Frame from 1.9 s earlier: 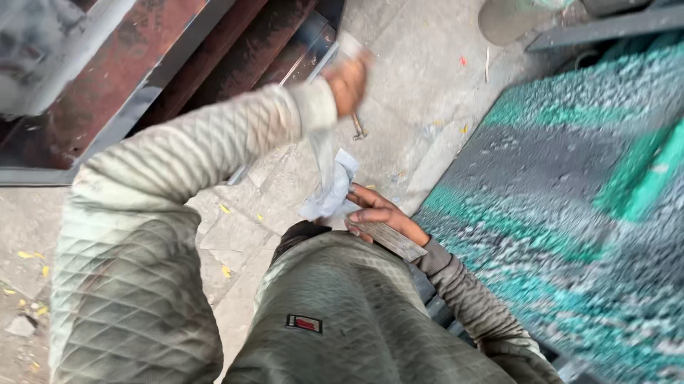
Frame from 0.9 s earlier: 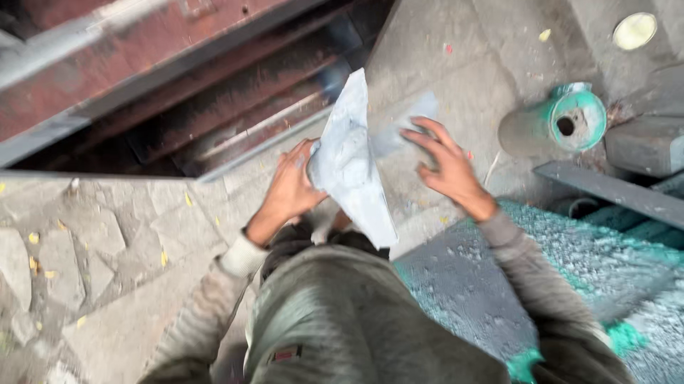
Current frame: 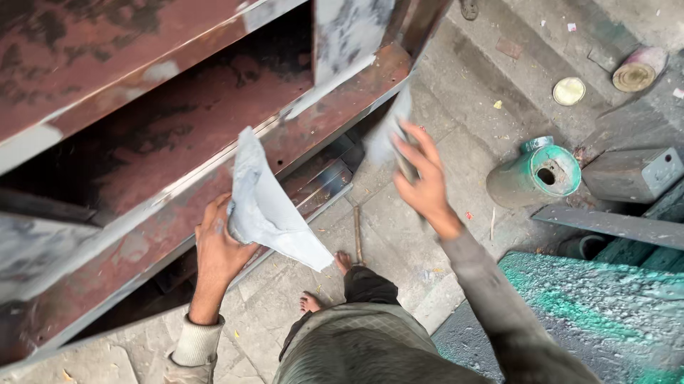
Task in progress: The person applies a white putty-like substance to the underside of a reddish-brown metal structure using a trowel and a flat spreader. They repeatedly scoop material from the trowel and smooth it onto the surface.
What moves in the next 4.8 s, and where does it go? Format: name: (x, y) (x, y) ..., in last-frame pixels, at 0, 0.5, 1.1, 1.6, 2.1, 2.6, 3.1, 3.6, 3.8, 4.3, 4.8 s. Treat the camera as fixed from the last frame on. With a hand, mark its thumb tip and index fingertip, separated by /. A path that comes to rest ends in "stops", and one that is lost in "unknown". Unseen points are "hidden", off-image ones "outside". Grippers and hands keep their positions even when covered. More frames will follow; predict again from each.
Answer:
wide triangular putty trowel: (260, 208) (249, 193) (244, 190) (248, 189) (254, 183) (261, 180) (271, 203) (289, 214) (277, 215) (246, 249) (274, 270)
T-shaped putty spreader with flat handle: (395, 137) outside outside (358, 9) (328, 46) (294, 21) (316, 111) (306, 140) (314, 195) (335, 123) (341, 115)
left hand: (265, 239)/(237, 200) (261, 220)/(224, 179) (257, 214)/(223, 178) (259, 207)/(222, 171) (262, 204)/(233, 170) (266, 207)/(232, 169) (282, 225)/(249, 198) (284, 240)/(253, 198) (259, 244)/(242, 202) (266, 267)/(224, 245) (297, 289)/(254, 278)
right hand: (402, 172)/(396, 140) (385, 29)/outside (360, 28)/outside (356, 49)/outside (329, 74)/(312, 23) (301, 70)/(280, 25) (320, 157)/(308, 103) (345, 164)/(298, 158) (364, 189)/(321, 212) (357, 111)/(344, 120) (344, 94)/(340, 105)

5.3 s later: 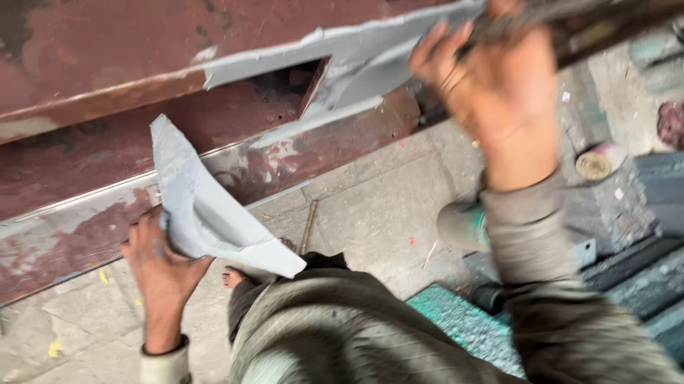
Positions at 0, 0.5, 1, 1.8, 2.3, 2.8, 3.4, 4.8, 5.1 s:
wide triangular putty trowel: (203, 211) (289, 201) (294, 215) (190, 204) (209, 194) (223, 193) (336, 219) (295, 224) (275, 243)
T-shaped putty spreader with flat handle: (465, 37) (446, 203) (343, 197) (331, 126) (384, 46) (391, 108) (397, 170) (365, 206) (335, 165)
left hand: (222, 250)/(169, 212) (285, 233)/(259, 187) (269, 242)/(262, 191) (208, 237)/(160, 200) (223, 227)/(177, 185) (245, 227)/(196, 192) (321, 246)/(303, 184) (288, 251)/(273, 207) (278, 266)/(259, 213)
right hand: outside/(461, 2) (440, 241)/(452, 184) (399, 219)/(352, 214) (349, 115)/(336, 118) (379, 24)/(346, 44) unknown

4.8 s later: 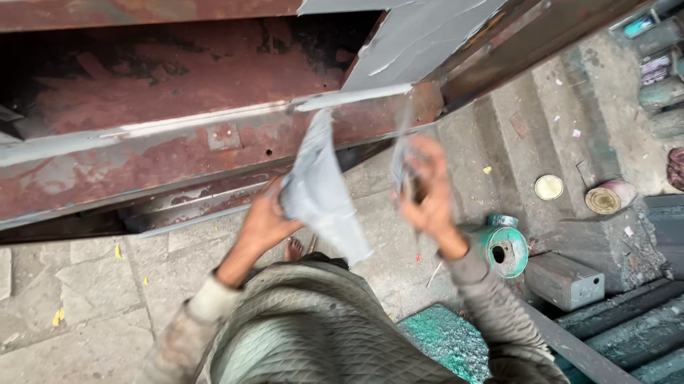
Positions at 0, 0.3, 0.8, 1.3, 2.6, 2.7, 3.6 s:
wide triangular putty trowel: (317, 192) (305, 204) (288, 210) (326, 235) (200, 233) (203, 235) (306, 236)
T-shaped putty spreader with flat handle: (406, 165) (380, 122) (379, 76) (367, 187) (318, 146) (319, 143) (363, 251)
left hand: (311, 219)/(294, 175) (308, 228)/(290, 172) (290, 238)/(269, 196) (329, 249)/(318, 206) (218, 259)/(167, 225) (221, 262)/(170, 228) (298, 266)/(277, 220)
right hand: (396, 187)/(400, 156) (400, 165)/(368, 142) (389, 95)/(362, 88) (381, 199)/(368, 189) (330, 136)/(326, 135) (328, 130)/(320, 129) (359, 279)/(354, 234)

